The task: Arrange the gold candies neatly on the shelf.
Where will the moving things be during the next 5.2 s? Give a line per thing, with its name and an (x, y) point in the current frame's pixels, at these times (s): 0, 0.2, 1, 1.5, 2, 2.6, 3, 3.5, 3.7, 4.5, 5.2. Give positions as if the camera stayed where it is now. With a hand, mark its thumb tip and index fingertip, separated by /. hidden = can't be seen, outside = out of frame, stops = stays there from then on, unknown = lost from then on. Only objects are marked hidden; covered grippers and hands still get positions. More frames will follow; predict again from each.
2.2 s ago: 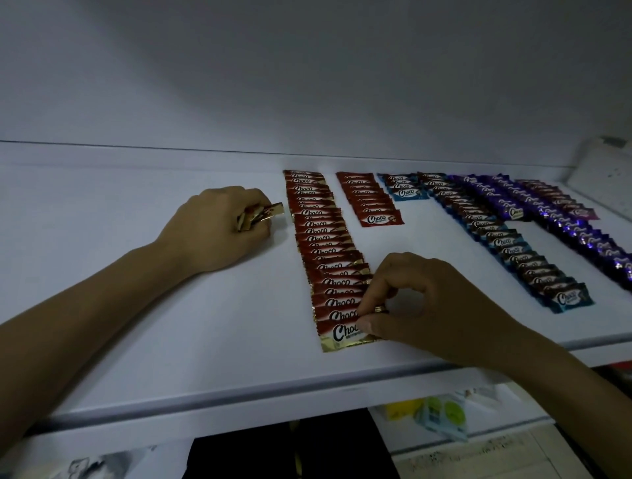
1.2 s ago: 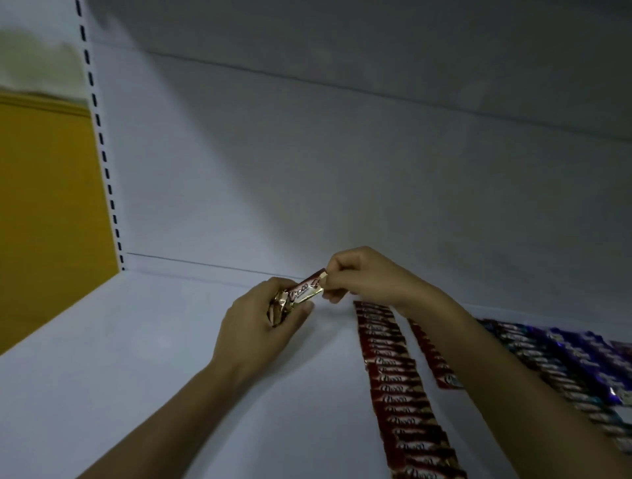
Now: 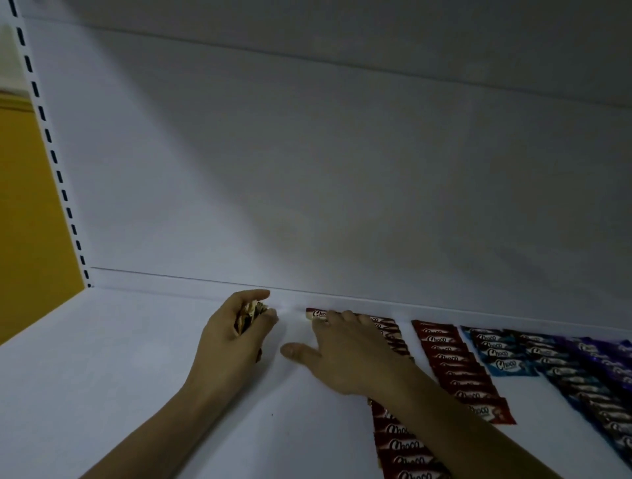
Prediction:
bunch of gold Choco candies: (249, 316) (243, 343) (258, 363) (254, 357) (254, 349) (254, 352) (250, 354) (248, 353) (250, 355) (265, 333) (257, 324)
red and gold Choco candy: hidden hidden (285, 321) (296, 305) (331, 306) (328, 325) (328, 319) stops
red and gold Choco candy: hidden hidden hidden hidden hidden hidden hidden (264, 322) (271, 314) (302, 327) (328, 327)
left hand: (268, 308)/(270, 290) (257, 296)/(271, 288) (293, 308)/(307, 315) (292, 309)/(297, 312) (279, 303)/(283, 299) (278, 302)/(283, 300) (273, 298)/(284, 298) (275, 292)/(300, 299) (276, 290)/(309, 302) (290, 326)/(307, 320) (276, 311)/(282, 304)
right hand: (282, 347)/(313, 314) (286, 346)/(312, 313) (290, 302)/(287, 300) (305, 275)/(294, 289) (329, 305)/(329, 300) (321, 322)/(326, 312) (321, 314)/(323, 306) (292, 289)/(285, 287) (290, 287)/(284, 291) (304, 322)/(298, 322) (328, 319)/(326, 318)

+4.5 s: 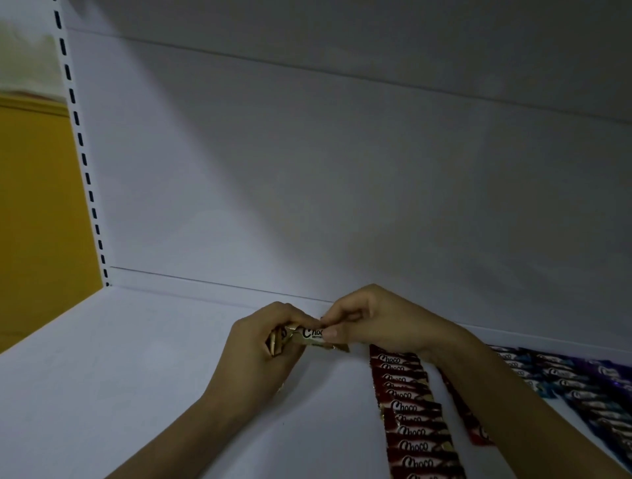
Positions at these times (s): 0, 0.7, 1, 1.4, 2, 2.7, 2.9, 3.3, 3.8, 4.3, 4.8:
bunch of gold Choco candies: (279, 340) (271, 330) (270, 329) (269, 329) (239, 335) (265, 326) (268, 328) (270, 310) (282, 326) (278, 312) (292, 328)
red and gold Choco candy: (317, 336) (341, 337) stops
red and gold Choco candy: hidden hidden hidden hidden hidden (293, 335) (301, 326) (318, 298) (322, 304) (340, 346) (338, 344)
left hand: (304, 334)/(322, 329) (290, 319)/(297, 312) (291, 317)/(297, 312) (291, 317)/(296, 310) (242, 290)/(259, 282) (282, 312)/(276, 298) (290, 306)/(295, 305) (271, 310)/(271, 307) (285, 321)/(287, 322) (267, 308)/(273, 309) (296, 312)/(298, 319)
right hand: (319, 331)/(312, 330) (340, 329)/(338, 328) (334, 332)/(334, 315) (335, 335)/(338, 324) (241, 390)/(273, 347) (303, 315)/(311, 314) (307, 312)/(319, 313) (324, 291)/(329, 284) (328, 305)/(326, 305) (333, 337)/(336, 337) (312, 303)/(307, 309)

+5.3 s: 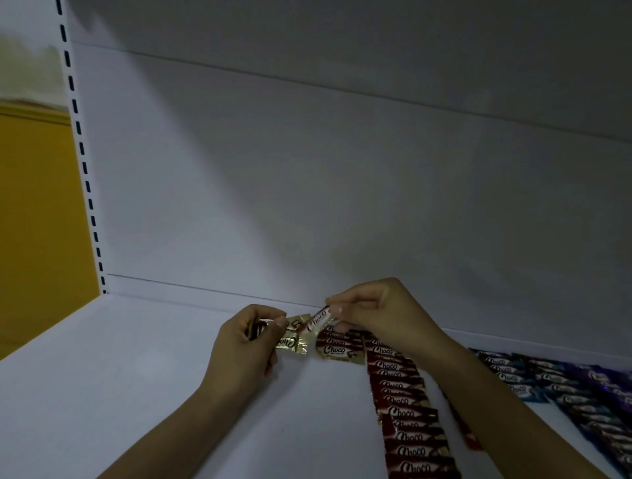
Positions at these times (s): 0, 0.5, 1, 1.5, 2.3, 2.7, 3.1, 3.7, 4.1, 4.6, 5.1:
bunch of gold Choco candies: (281, 334) (280, 332) (285, 337) (285, 343) (283, 346) (263, 326) (270, 323) (263, 320) (260, 320) (279, 348) (251, 311)
red and gold Choco candy: (319, 321) (339, 356) stops
red and gold Choco candy: hidden hidden hidden (308, 326) (322, 338) (339, 369) stops
red and gold Choco candy: hidden hidden hidden hidden hidden (278, 328) (289, 325) (306, 323) (315, 319) (319, 334) (338, 372)
left hand: (281, 317)/(285, 321) (278, 316)/(280, 318) (280, 320)/(285, 320) (296, 326)/(293, 297) (293, 326)/(296, 333) (266, 320)/(263, 294) (269, 318)/(281, 300) (295, 315)/(303, 304) (294, 304)/(305, 322) (300, 344)/(322, 336) (259, 316)/(268, 283)
right hand: (329, 306)/(323, 302) (343, 352)/(338, 342) (338, 351)/(339, 349) (313, 326)/(310, 332) (323, 332)/(317, 322) (336, 366)/(337, 363) (333, 358)/(346, 351) (309, 326)/(303, 336) (314, 313)/(312, 315) (332, 339)/(302, 317) (336, 371)/(338, 362)

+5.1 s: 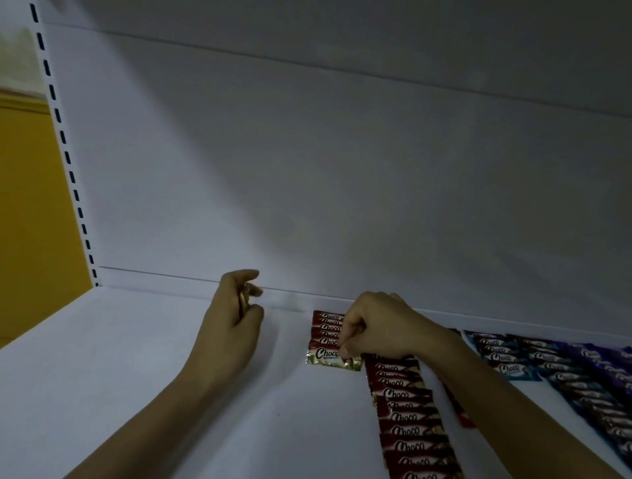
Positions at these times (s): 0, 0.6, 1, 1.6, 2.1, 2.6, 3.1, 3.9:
bunch of gold Choco candies: (244, 299) (261, 313) hidden hidden hidden hidden hidden hidden
red and gold Choco candy: hidden (269, 317) (274, 309) (291, 308) (335, 368) stops
red and gold Choco candy: hidden hidden (226, 302) (247, 312) (247, 321) (272, 330) (322, 335) (337, 374)
left hand: (252, 304)/(261, 271) (271, 295)/(284, 288) (271, 289)/(280, 289) (293, 309)/(286, 322) (262, 292)/(285, 307) (250, 280)/(296, 277) (324, 335)/(310, 286) (327, 382)/(337, 356)
right hand: (331, 356)/(333, 347) (332, 362)/(337, 351) (274, 321)/(276, 322) (295, 313)/(295, 312) (334, 368)/(335, 360) (326, 358)/(340, 351) (329, 327)/(325, 328) (336, 369)/(336, 356)

